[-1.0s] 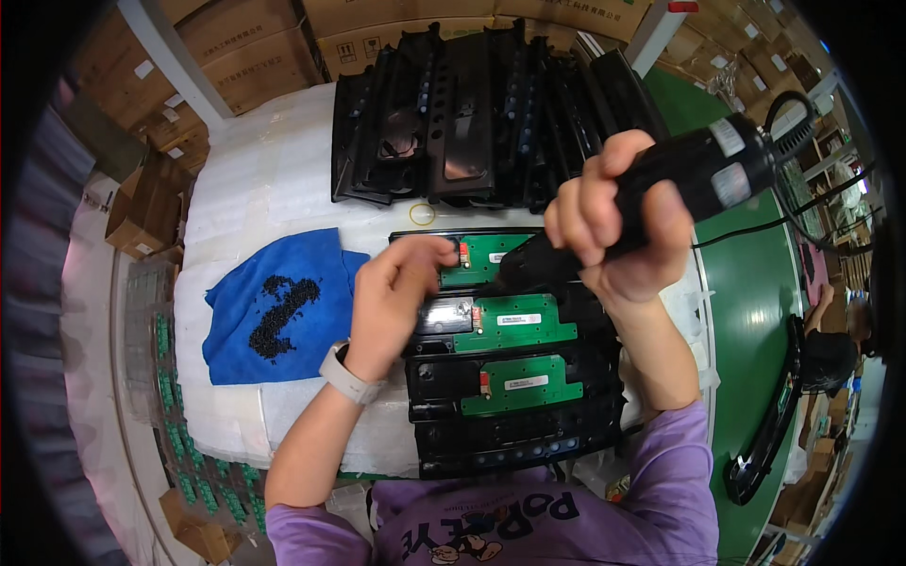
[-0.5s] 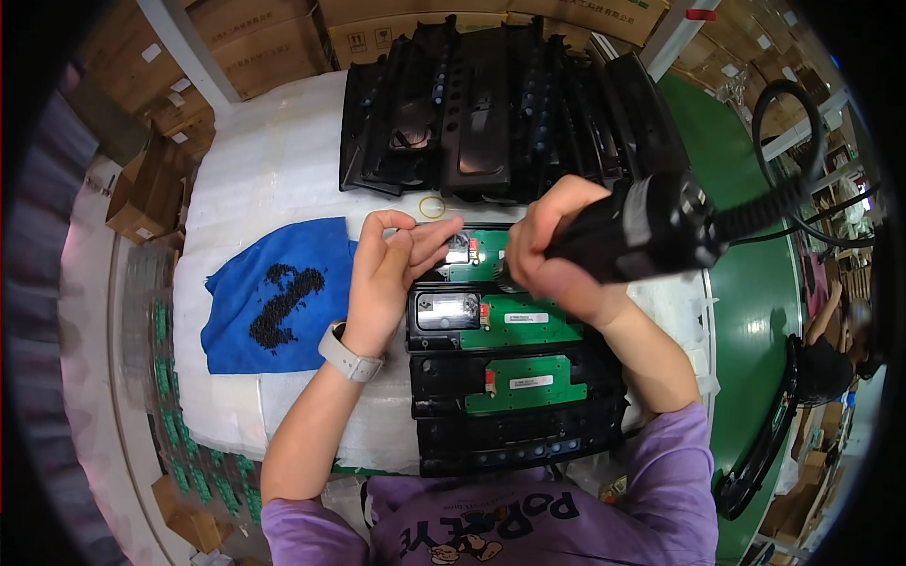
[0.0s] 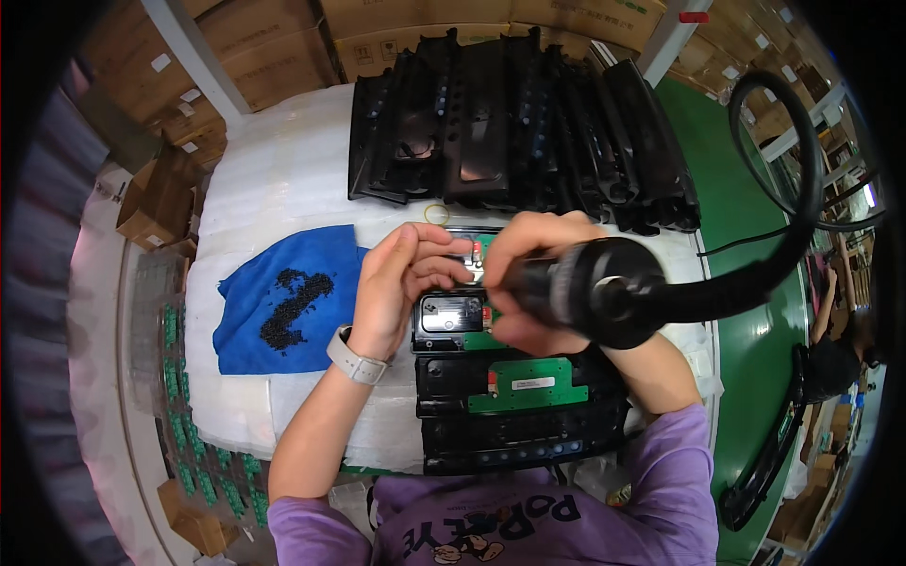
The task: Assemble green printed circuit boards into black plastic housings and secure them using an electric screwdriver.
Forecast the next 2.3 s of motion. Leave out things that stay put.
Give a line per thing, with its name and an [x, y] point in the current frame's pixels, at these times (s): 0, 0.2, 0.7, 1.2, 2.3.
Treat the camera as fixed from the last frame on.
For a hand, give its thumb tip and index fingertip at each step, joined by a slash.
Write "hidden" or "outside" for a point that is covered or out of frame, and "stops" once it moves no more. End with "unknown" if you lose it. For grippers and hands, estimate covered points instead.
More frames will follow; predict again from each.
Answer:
black electric screwdriver: [569, 287] [646, 260] [650, 252] [666, 238] [617, 186]
left hand: [410, 224]/[443, 233] [422, 227]/[478, 241] [491, 281]/[505, 281] [492, 303]/[493, 301] [478, 284]/[473, 263]
right hand: [488, 325]/[505, 281] [698, 308]/[624, 224] [760, 263]/[684, 192] [761, 229]/[690, 171] [558, 202]/[570, 192]

